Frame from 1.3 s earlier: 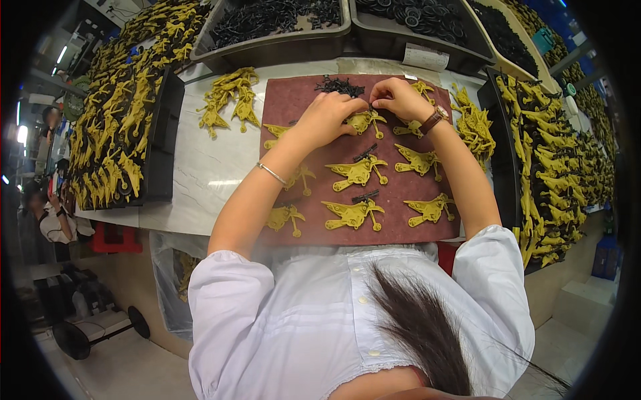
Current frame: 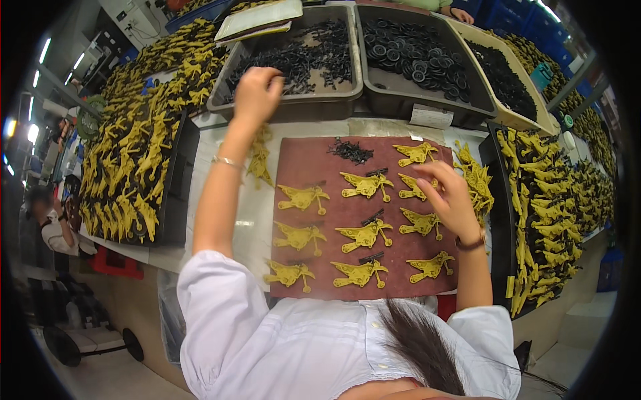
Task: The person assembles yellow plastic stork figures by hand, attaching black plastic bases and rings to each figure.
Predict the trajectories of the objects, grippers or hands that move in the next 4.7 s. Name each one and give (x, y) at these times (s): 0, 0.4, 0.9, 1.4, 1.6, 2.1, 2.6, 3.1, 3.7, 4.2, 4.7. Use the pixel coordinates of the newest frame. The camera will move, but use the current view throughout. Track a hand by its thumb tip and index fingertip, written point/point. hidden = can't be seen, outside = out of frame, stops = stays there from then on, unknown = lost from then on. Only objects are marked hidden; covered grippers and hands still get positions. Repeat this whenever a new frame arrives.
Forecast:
handful of black plastic parts: hidden hidden hidden (249, 79) (245, 63) (307, 145) (309, 163) stops
black plastic rod piece: hidden hidden hidden hidden hidden hidden hidden (291, 130) (392, 171) (395, 207) (432, 250)
small black plastic pin: hidden hidden hidden hidden hidden hidden hidden hidden (389, 192) (466, 219) hidden
left hand: (282, 80)/(278, 76) (264, 104)/(247, 79) (253, 104)/(253, 89) (248, 92)/(249, 76) (251, 76)/(247, 59) (295, 154)/(308, 141) (290, 157)/(299, 148) (287, 136)/(289, 130) (384, 180)/(388, 167) (400, 224)/(404, 213) (416, 280)/(416, 260)
right hand: (419, 186)/(418, 173) (466, 228)/(467, 218) (461, 235)/(460, 226) (458, 241)/(457, 232) (454, 239)/(454, 230) (446, 236)/(445, 227) (436, 236)/(434, 226) (423, 232)/(419, 221) (394, 204)/(388, 183) (465, 229)/(460, 216) (440, 252)/(439, 246)

